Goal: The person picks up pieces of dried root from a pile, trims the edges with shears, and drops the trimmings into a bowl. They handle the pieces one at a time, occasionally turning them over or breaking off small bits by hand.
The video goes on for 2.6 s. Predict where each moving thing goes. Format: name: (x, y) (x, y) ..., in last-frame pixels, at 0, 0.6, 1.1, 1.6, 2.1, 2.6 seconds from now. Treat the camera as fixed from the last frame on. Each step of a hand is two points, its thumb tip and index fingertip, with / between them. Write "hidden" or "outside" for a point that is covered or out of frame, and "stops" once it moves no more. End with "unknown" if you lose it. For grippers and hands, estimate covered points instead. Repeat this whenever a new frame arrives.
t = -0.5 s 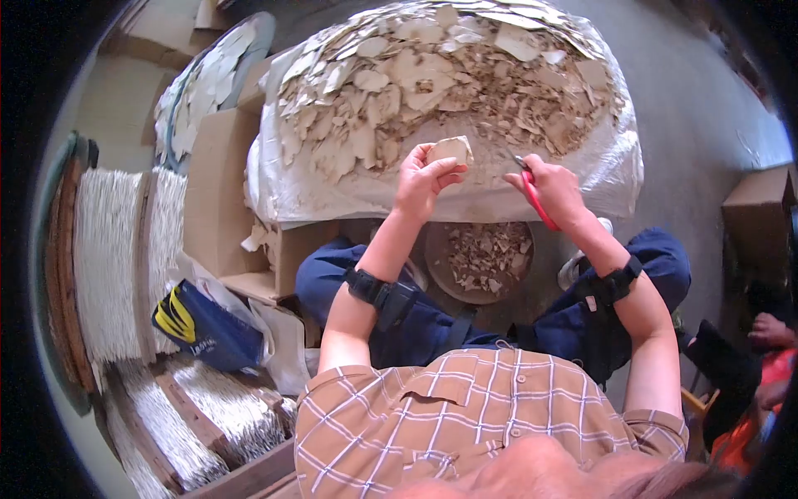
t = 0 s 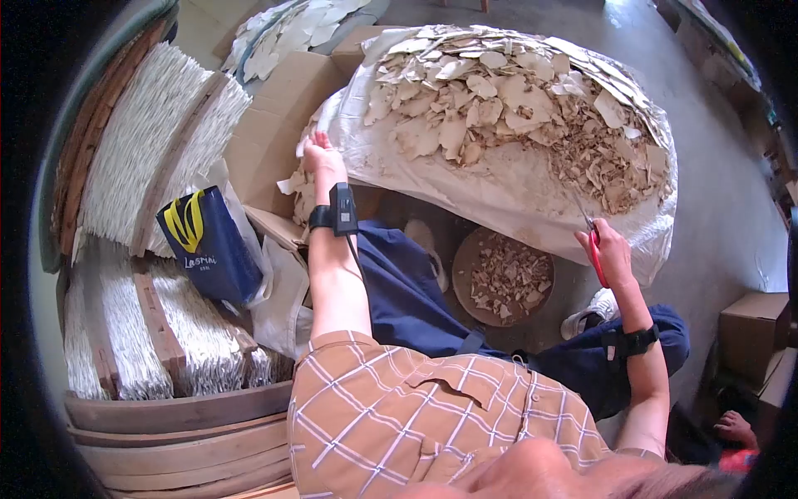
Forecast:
red-handled shears: (594, 247) (594, 261) (615, 282) (638, 300) (631, 313) (617, 310)
left hand: (308, 140)/(309, 135) (551, 229)/(576, 223) (582, 204)/(595, 195) (591, 208)/(605, 206) (557, 174)/(554, 150) (549, 169)/(549, 167)
right hand: (578, 235)/(594, 230) (591, 262)/(600, 246) (605, 286)/(618, 273) (631, 296)/(640, 289) (623, 308)/(631, 300) (607, 307)/(617, 298)

